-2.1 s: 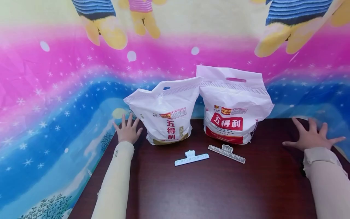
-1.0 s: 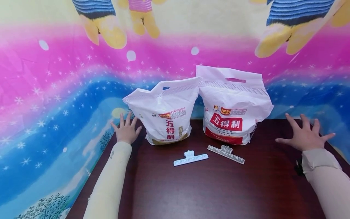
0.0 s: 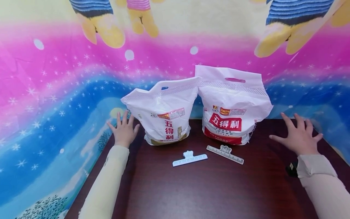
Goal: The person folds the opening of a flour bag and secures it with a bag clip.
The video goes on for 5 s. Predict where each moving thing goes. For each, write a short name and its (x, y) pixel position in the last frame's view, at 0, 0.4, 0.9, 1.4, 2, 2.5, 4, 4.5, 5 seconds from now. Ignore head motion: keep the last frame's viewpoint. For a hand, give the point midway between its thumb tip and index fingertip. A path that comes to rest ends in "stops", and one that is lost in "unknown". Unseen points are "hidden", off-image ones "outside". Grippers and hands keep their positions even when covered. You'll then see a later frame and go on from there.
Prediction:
left hand: (137, 119) (136, 119) (139, 120) (139, 123) (140, 123) (145, 119) (161, 109) (167, 103) (169, 100)
right hand: (279, 124) (281, 121) (280, 121) (275, 122) (271, 120) (267, 118) (245, 116) (238, 114) (229, 114)

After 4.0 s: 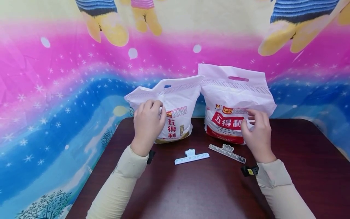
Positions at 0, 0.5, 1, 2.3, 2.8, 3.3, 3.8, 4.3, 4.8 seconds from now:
left hand: (164, 107) (169, 101) (172, 98) (176, 87) (177, 83) (178, 81) stops
right hand: (248, 115) (240, 113) (232, 113) (215, 106) (210, 103) (206, 100) (202, 98) (199, 93) (199, 93)

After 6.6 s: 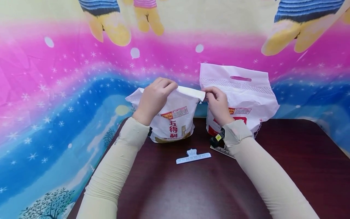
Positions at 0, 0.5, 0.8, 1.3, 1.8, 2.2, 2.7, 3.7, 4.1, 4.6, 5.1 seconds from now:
left hand: (175, 87) (175, 89) (177, 90) (177, 89) (175, 88) (174, 87) (182, 89) stops
right hand: (206, 90) (199, 86) (193, 88) (190, 94) (188, 95) (188, 96) (189, 95) (189, 94) (190, 94) (191, 95) (197, 96)

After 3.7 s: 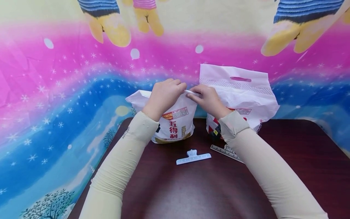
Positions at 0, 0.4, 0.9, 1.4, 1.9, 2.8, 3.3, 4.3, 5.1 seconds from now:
left hand: (186, 91) (186, 91) (186, 91) (184, 91) (181, 90) (174, 87) stops
right hand: (189, 95) (189, 95) (191, 96) (197, 97) (197, 97) (198, 98) (198, 97) (197, 98) (202, 98)

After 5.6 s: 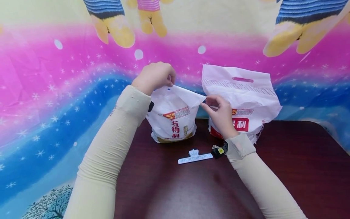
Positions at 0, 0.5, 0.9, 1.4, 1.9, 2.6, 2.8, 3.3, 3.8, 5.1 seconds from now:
right hand: (205, 100) (204, 104) (200, 113) (197, 121) (194, 128) (190, 144) (190, 147) (191, 153) stops

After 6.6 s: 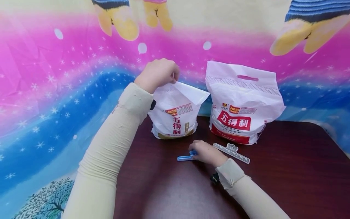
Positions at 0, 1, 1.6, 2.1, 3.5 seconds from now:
light blue bag clip: (192, 156) (193, 156) (192, 153) (193, 150) (195, 132)
right hand: (192, 156) (192, 156) (192, 153) (193, 151) (198, 132)

